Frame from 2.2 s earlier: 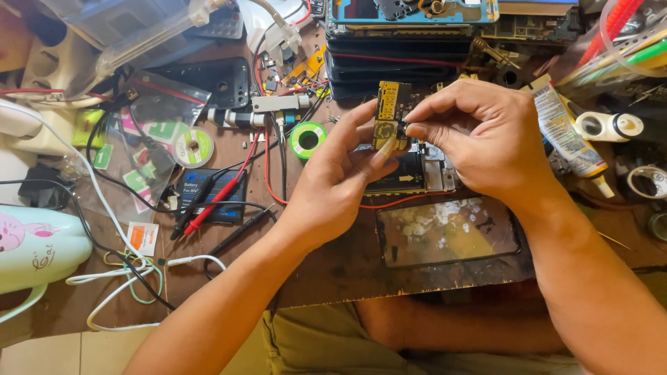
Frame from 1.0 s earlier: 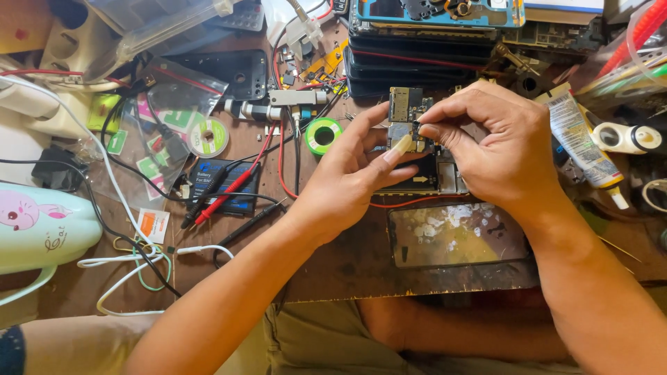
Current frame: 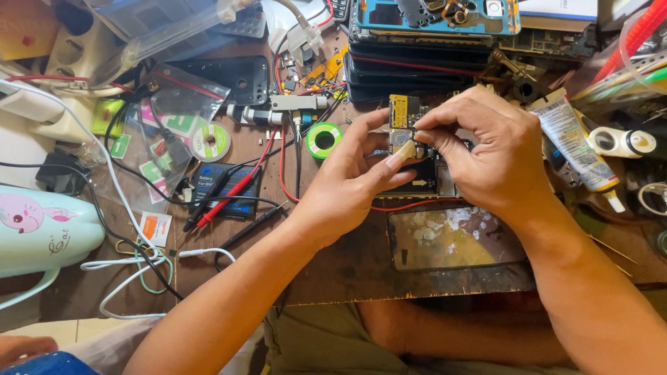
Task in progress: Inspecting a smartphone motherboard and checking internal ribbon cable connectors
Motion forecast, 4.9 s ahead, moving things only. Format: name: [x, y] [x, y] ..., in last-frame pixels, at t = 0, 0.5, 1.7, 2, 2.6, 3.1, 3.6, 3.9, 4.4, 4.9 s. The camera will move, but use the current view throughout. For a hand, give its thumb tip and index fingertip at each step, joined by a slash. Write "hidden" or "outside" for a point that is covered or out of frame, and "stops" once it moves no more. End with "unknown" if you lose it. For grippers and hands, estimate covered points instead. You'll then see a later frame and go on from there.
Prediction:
smartphone motherboard: [406, 127] [404, 128] [411, 116] [403, 117] [405, 116] [390, 124] [403, 123] [424, 123] [413, 139] [380, 115]
left hand: [399, 153]/[397, 115] [398, 152]/[396, 117] [401, 148]/[401, 111] [393, 139]/[392, 118] [395, 137]/[394, 119] [383, 132]/[375, 121] [395, 139]/[388, 126] [388, 130]/[401, 121] [397, 147]/[397, 105] [377, 130]/[364, 104]
right hand: [416, 126]/[421, 123] [417, 126]/[420, 124] [415, 134]/[449, 92] [410, 139]/[445, 92] [411, 138]/[457, 93] [423, 125]/[448, 92] [415, 142]/[427, 138] [433, 136]/[448, 132] [450, 116]/[441, 113] [460, 110]/[448, 114]

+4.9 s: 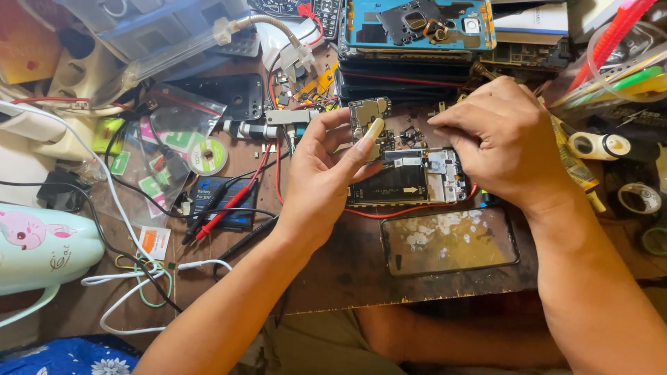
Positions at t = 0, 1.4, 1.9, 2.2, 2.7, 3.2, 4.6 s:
smartphone motherboard: [370, 127] [365, 128] [368, 129] [380, 139] [381, 145] [387, 142] [403, 164]
left hand: [368, 142]/[354, 118] [360, 130]/[349, 120] [364, 132]/[352, 122] [371, 137]/[363, 126] [369, 135]/[374, 115] [380, 153]/[371, 120] [395, 155]/[406, 154]
right hand: [446, 120]/[434, 125] [408, 129]/[404, 127] [419, 125]/[417, 121] [434, 123]/[437, 111] [435, 131]/[458, 106] [436, 140]/[461, 108] [428, 156]/[454, 115]

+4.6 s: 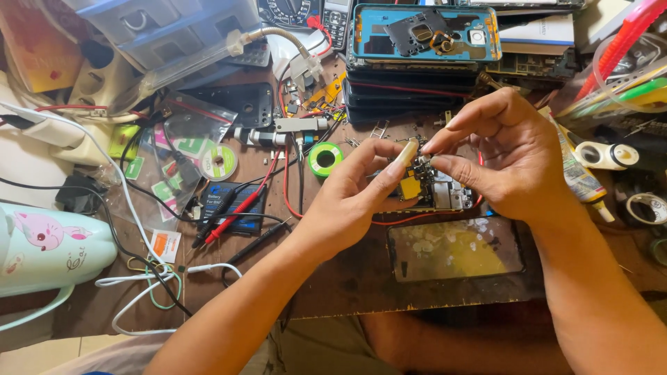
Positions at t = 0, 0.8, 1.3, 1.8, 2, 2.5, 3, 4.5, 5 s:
smartphone motherboard: [410, 172] [382, 144] [378, 142] [377, 145] [377, 145] [382, 148] [381, 150] [387, 122] [385, 121]
left hand: [402, 163]/[413, 162] [391, 159]/[379, 131] [401, 171]/[373, 125] [400, 174]/[373, 128] [397, 171]/[371, 128] [398, 174]/[378, 133] [400, 175]/[379, 134] [398, 152]/[416, 128] [397, 149]/[415, 131]
right hand: [435, 164]/[460, 125] [441, 137]/[459, 115] [460, 136]/[443, 116] [436, 149]/[420, 134] [437, 147]/[413, 137] [443, 147]/[416, 128] [451, 133]/[421, 123] [428, 136]/[437, 92] [426, 138]/[431, 95]

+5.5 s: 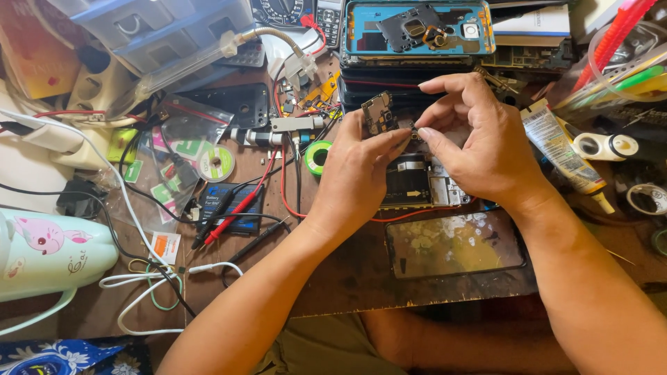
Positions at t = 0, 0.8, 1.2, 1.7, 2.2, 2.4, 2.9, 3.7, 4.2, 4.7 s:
smartphone motherboard: [379, 118] [373, 115] [386, 136] [388, 148] [388, 150] [389, 148] [374, 143] [365, 133] [359, 130] [365, 132]
tiny camera module with ribbon connector: [414, 130] [426, 127] [439, 125] [437, 137] [440, 135] [437, 138] [431, 143] [413, 147] [413, 147] [418, 150]
left hand: [390, 146]/[409, 128] [395, 147]/[405, 120] [415, 175]/[392, 94] [415, 182]/[394, 115] [395, 156]/[410, 135] [371, 132]/[411, 132] [347, 125]/[394, 114] [403, 162]/[384, 105] [399, 159]/[379, 105] [402, 162]/[384, 111]
right hand: [421, 134]/[426, 91] [432, 128]/[437, 89] [443, 120]/[445, 92] [442, 128]/[435, 105] [446, 131]/[445, 101] [444, 131]/[441, 103] [438, 138]/[438, 106] [419, 150]/[426, 110] [419, 154]/[426, 110] [422, 152]/[425, 116]

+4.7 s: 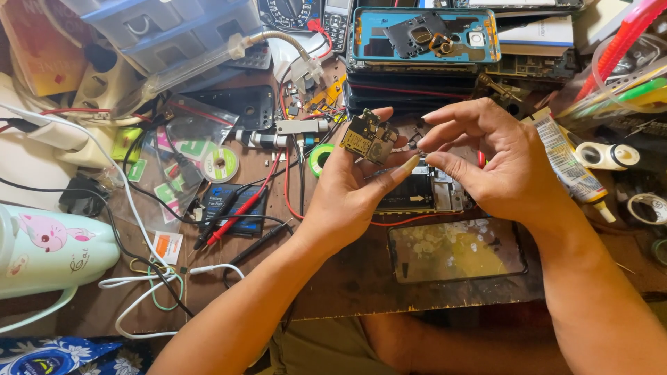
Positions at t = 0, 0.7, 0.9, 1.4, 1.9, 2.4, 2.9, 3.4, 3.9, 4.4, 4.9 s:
smartphone motherboard: [370, 136] [373, 140] [383, 149] [389, 163] [388, 160] [385, 156] [381, 154] [407, 156] [393, 159] [406, 157] [408, 163]
tiny camera module with ribbon connector: [422, 155] [438, 142] [451, 133] [437, 146] [435, 145] [431, 150] [432, 148] [450, 130] [430, 152] [427, 150] [424, 157]
left hand: [407, 167]/[389, 116] [389, 146]/[394, 114] [348, 127]/[404, 124] [379, 140]/[392, 151] [380, 142]/[392, 148] [370, 137]/[387, 125] [333, 123]/[409, 135] [429, 195]/[405, 118] [422, 187]/[393, 121] [417, 189]/[401, 121] [412, 188]/[396, 143]
right hand: [426, 157]/[430, 122] [441, 142]/[445, 116] [449, 135]/[454, 110] [438, 151]/[445, 123] [439, 152]/[445, 124] [435, 159]/[443, 125] [438, 155]/[447, 121] [450, 137]/[464, 103] [431, 159]/[442, 123] [430, 153]/[439, 122] [425, 160]/[430, 128]

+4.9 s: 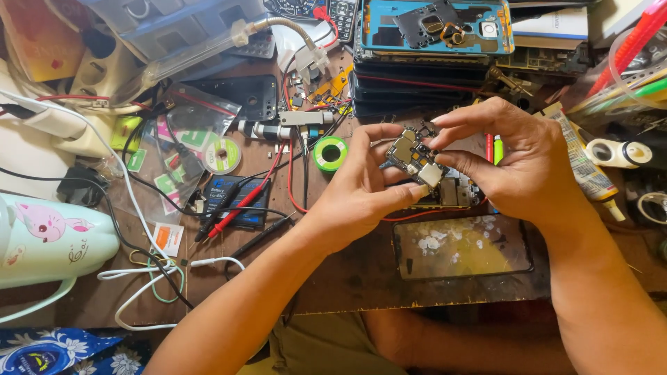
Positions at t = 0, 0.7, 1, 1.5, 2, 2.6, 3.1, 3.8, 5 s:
left hand: [419, 185]/[403, 138] [406, 167]/[416, 125] [408, 168]/[418, 125] [409, 170]/[417, 125] [411, 168]/[417, 126] [412, 168]/[416, 124] [398, 151]/[406, 116] [383, 135]/[397, 110] [363, 122]/[399, 120]
right hand: [433, 156]/[439, 123] [427, 165]/[427, 127] [426, 167]/[427, 126] [427, 167]/[426, 127] [426, 168]/[424, 126] [428, 167]/[425, 127] [430, 163]/[437, 137] [423, 164]/[418, 151] [417, 182]/[430, 139]

